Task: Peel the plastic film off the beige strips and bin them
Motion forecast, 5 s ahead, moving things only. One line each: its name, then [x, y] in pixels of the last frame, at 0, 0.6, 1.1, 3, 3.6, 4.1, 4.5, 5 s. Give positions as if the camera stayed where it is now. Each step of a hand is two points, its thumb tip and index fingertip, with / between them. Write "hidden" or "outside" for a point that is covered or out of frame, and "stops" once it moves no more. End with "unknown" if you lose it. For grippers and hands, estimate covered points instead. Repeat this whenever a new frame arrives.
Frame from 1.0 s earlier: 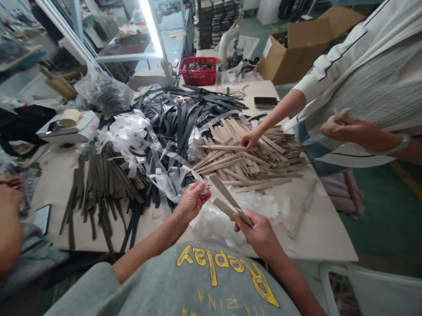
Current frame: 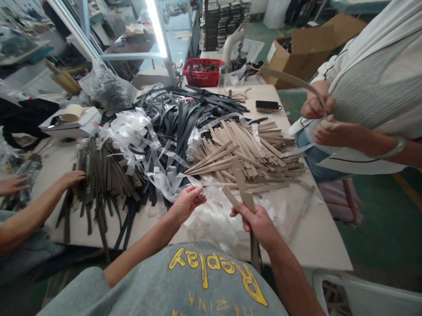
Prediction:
beige strips: [244, 193] [223, 185] [239, 177] [193, 191] [206, 183] [214, 191] [217, 192] [263, 189]
clear plastic film sleeve: [206, 186] [215, 216] [214, 203] [168, 176] [181, 160] [187, 158] [195, 162] hidden
left hand: [204, 188]/[201, 194] [219, 217]/[218, 223] [212, 197]/[212, 200] [200, 189]/[196, 189] [203, 185]/[205, 188] [210, 184]/[211, 182] [214, 184]/[214, 181] [222, 198]/[224, 196]
right hand: [235, 201]/[230, 212] [220, 192]/[220, 201] [233, 189]/[232, 195] [203, 201]/[206, 208] [212, 198]/[213, 211] [222, 205]/[223, 215] [225, 209]/[226, 215] [268, 203]/[261, 211]

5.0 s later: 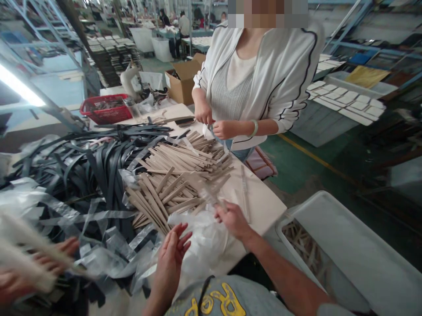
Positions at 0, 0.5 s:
beige strips: [208, 195] [242, 182]
left hand: [175, 233]/[180, 226] [159, 253]/[163, 248]
right hand: [216, 205]/[216, 216] [241, 185]/[242, 186]

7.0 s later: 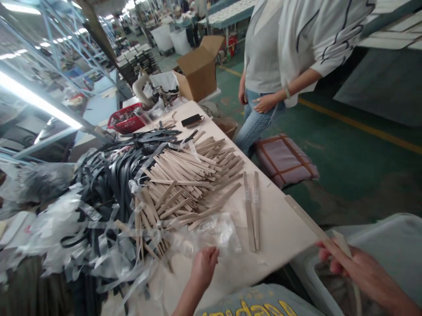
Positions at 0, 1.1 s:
beige strips: [323, 235] outside
clear plastic film sleeve: [206, 241] [184, 227]
left hand: [217, 249]/[220, 261] [178, 236]/[176, 234]
right hand: [323, 236]/[318, 248] outside

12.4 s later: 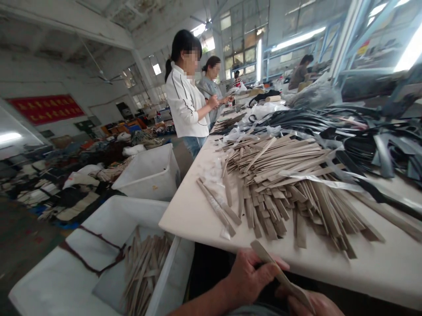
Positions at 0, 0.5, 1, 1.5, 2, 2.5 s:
beige strips: [280, 276] [283, 238] [285, 209] [239, 197] [271, 218] [279, 238]
clear plastic film sleeve: hidden [213, 181] [218, 176] [231, 212] [226, 201] [236, 197]
left hand: [279, 268]/[287, 265] [222, 191]/[219, 189] [223, 186]/[222, 192] [244, 227]/[244, 227] [232, 210]/[233, 215] [243, 204]/[243, 207]

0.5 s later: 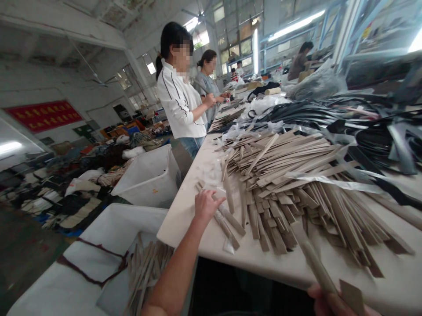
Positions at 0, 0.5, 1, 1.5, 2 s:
beige strips: [295, 259] [295, 222] [241, 208] [279, 233] [289, 257]
clear plastic film sleeve: [212, 186] [216, 183] [232, 224] [227, 211] [238, 207]
left hand: [222, 197]/[219, 195] [222, 195]/[222, 200] [248, 243]/[248, 241] [234, 224]/[235, 227] [246, 216]/[246, 218]

